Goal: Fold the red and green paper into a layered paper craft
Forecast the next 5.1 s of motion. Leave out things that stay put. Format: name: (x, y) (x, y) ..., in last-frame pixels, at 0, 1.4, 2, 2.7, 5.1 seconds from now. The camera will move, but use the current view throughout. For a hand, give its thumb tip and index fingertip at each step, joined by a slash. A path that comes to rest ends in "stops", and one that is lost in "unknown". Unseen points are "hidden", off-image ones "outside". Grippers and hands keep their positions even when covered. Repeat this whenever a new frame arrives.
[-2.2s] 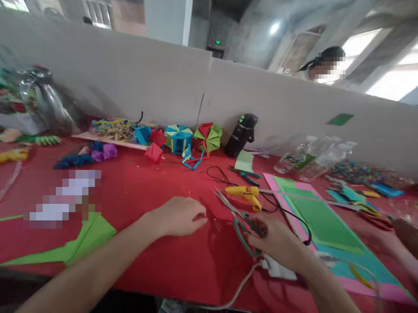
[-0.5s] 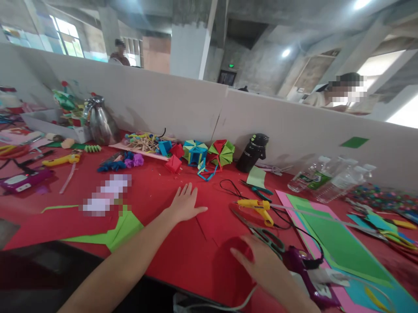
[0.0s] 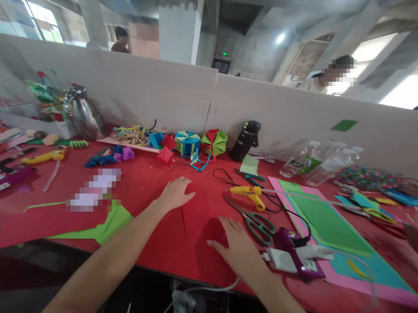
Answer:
stack of red and green paper strips: (196, 217) (203, 222) (206, 225) (154, 220) (147, 212)
left hand: (195, 193)/(192, 184) (193, 201)/(192, 189) (184, 189)/(183, 176) (113, 187)/(97, 175) (132, 206)/(128, 184)
right hand: (212, 239)/(218, 217) (208, 236)/(218, 216) (209, 218)/(211, 221) (158, 220)/(157, 217) (173, 217)/(175, 209)

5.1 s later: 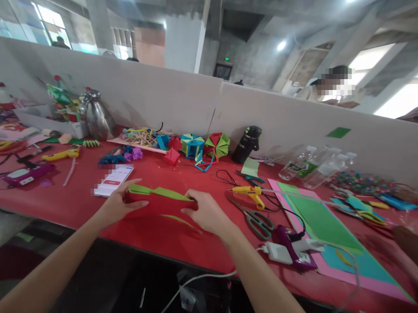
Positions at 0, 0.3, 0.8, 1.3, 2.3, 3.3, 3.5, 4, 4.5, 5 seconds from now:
stack of red and green paper strips: (160, 205) (189, 206) (188, 190) (206, 201) (203, 200) (204, 198) (201, 198) (202, 199) (208, 193) (190, 171)
left hand: (147, 199)/(142, 180) (178, 201)/(176, 190) (191, 196)/(190, 178) (183, 193)/(182, 177) (179, 195)/(185, 185) (181, 190)/(186, 184) (181, 189)/(185, 182) (181, 186)/(184, 183) (184, 182)/(184, 177) (187, 155)/(191, 150)
right hand: (183, 210)/(185, 204) (205, 209)/(208, 201) (191, 196)/(191, 185) (230, 207)/(230, 200) (228, 210)/(225, 195) (221, 201)/(221, 195) (221, 203)/(221, 195) (221, 203)/(220, 202) (235, 201)/(233, 198) (201, 186)/(203, 182)

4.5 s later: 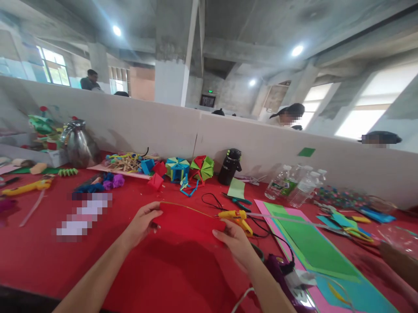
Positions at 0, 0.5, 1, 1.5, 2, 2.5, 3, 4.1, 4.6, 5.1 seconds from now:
stack of red and green paper strips: (187, 223) (168, 199) (166, 205) (170, 198) (173, 217) (175, 230) (172, 220) (184, 205) stops
left hand: (162, 213)/(163, 206) (164, 183)/(169, 177) (168, 185)/(167, 184) (173, 189)/(174, 185) (182, 213)/(185, 209) (187, 218)/(190, 219) (172, 191)/(180, 197) (187, 210)/(186, 203) (183, 213)/(185, 207) (182, 215)/(186, 207)
right hand: (215, 231)/(214, 227) (178, 216)/(182, 210) (170, 228)/(179, 205) (172, 222)/(178, 205) (189, 208)/(199, 193) (196, 207)/(192, 202) (179, 223)/(169, 219) (191, 208)/(191, 204) stops

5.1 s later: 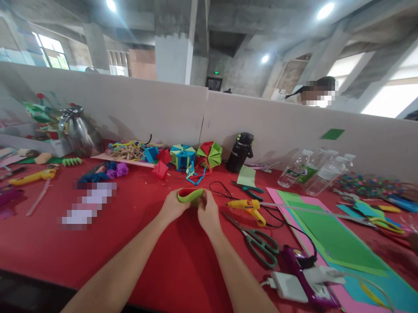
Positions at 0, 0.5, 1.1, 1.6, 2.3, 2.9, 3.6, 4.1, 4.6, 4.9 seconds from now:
stack of red and green paper strips: (190, 197) (191, 195) (185, 199) (183, 203) (191, 201) (184, 209) (181, 197) (183, 196) (184, 194) (192, 200)
left hand: (189, 204)/(193, 196) (184, 183)/(188, 189) (181, 183)/(185, 184) (184, 195)/(182, 192) (186, 217)/(193, 209) (184, 186)/(203, 211) (184, 196)/(190, 198) (187, 192)/(194, 191) (182, 190)/(185, 188) (194, 195)/(194, 192)
right hand: (200, 199)/(198, 191) (203, 195)/(202, 192) (197, 197)/(196, 193) (198, 197)/(195, 192) (212, 193)/(209, 187) (216, 192)/(213, 186) (199, 195)/(201, 190) (193, 203)/(195, 201) (195, 201)/(196, 203) (200, 197)/(198, 193)

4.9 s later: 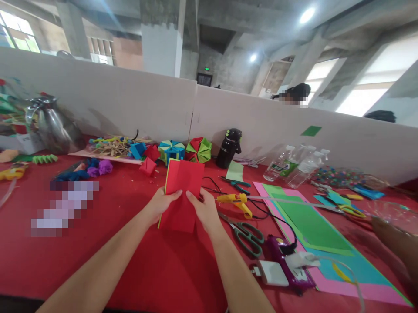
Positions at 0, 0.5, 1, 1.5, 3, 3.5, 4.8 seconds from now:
stack of red and green paper strips: (181, 196) (183, 195) (186, 194) (184, 194) (161, 189) (149, 183) (147, 179)
left hand: (183, 190)/(183, 187) (180, 186)/(182, 185) (179, 184)/(181, 184) (174, 186)/(180, 187) (158, 174)/(169, 170) (152, 176)/(151, 164) (163, 179)/(156, 164)
right hand: (189, 192)/(187, 188) (186, 194)/(186, 188) (190, 192)/(189, 188) (189, 194)/(189, 190) (173, 205)/(174, 198) (171, 204)/(172, 200) (175, 201)/(171, 201)

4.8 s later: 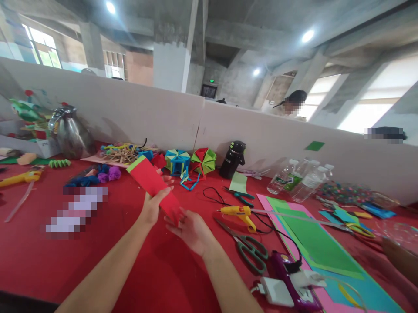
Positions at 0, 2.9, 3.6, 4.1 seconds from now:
stack of red and green paper strips: (155, 189) (173, 182) (190, 196) (189, 198)
left hand: (171, 189)/(164, 174) (185, 201)/(182, 189) (187, 203)/(192, 205) (186, 199)/(190, 201)
right hand: (181, 211)/(177, 210) (202, 203)/(210, 174) (192, 201)/(192, 198) (192, 201)/(190, 198)

